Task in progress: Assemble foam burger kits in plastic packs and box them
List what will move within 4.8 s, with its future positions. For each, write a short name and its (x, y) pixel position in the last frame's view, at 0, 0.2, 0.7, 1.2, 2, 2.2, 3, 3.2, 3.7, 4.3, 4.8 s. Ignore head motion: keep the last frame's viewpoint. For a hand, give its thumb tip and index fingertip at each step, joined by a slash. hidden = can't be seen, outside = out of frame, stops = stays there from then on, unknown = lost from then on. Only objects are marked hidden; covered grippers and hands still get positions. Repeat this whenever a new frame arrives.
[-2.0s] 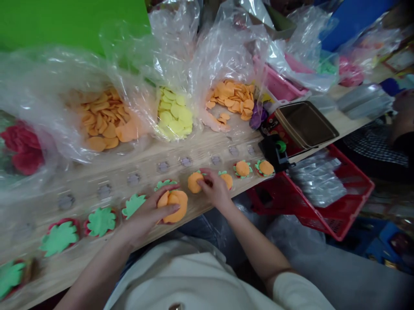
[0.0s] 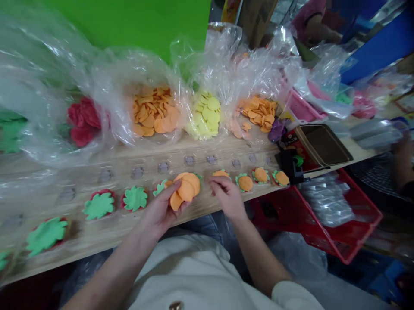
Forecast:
stack of orange foam slices: (184, 189) (174, 187) outside outside (24, 300) (146, 232) (139, 216) (137, 212) (138, 230) (148, 226) (103, 236)
orange foam slice: hidden hidden (20, 267) hidden (193, 187) (188, 183) (192, 183) stops
orange foam slice: hidden hidden hidden hidden hidden hidden hidden (158, 202) (164, 192) stops
left hand: (180, 185)/(184, 181) (174, 183)/(176, 179) outside/(6, 264) unknown
right hand: (213, 183)/(209, 178) (180, 195)/(181, 180) outside unknown

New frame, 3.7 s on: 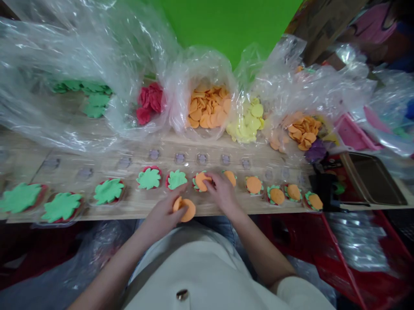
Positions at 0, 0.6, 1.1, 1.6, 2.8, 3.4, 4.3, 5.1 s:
stack of orange foam slices: (184, 208) (190, 208) (160, 204) (147, 207) (134, 199) (133, 211) hidden hidden
orange foam slice: hidden hidden (184, 192) (175, 179) stops
orange foam slice: hidden hidden hidden hidden (160, 192) (145, 178) stops
left hand: (186, 206)/(189, 185) (189, 207)/(191, 184) (171, 195)/(172, 191) (157, 204)/(160, 188) (134, 196)/(138, 190) (138, 213)/(134, 187) (72, 218)/(74, 201) (82, 223)/(80, 203)
right hand: (205, 180)/(203, 175) (201, 199)/(203, 182) (191, 185)/(190, 185) (174, 197)/(168, 188) (157, 190)/(158, 188) (144, 175)/(140, 168) (99, 189)/(99, 185) (96, 189)/(96, 184)

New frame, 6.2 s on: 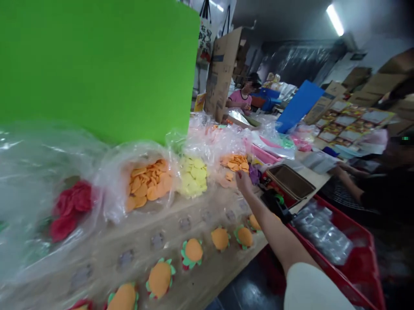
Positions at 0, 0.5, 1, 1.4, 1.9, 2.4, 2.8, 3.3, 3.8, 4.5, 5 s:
right hand: (236, 174)/(234, 173) (227, 157)/(228, 158) (236, 163)/(235, 163) (186, 216)/(183, 212) unknown

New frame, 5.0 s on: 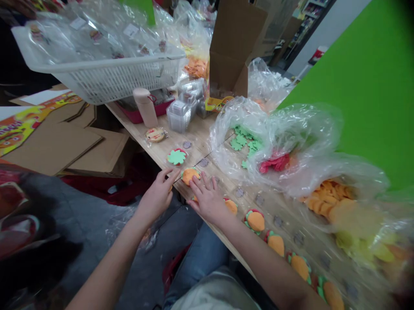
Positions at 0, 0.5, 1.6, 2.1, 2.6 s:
small stack of orange foam slices: hidden (166, 190) (155, 170) hidden hidden
orange foam slice: hidden hidden (176, 147) (169, 152) (169, 154)
left hand: (172, 189)/(183, 171) (173, 190)/(176, 174) (160, 159)/(161, 161) (160, 169)/(171, 155) unknown
right hand: (188, 201)/(189, 181) (193, 197)/(193, 181) (179, 151)/(178, 152) (187, 164)/(175, 156) (187, 177)/(180, 168)

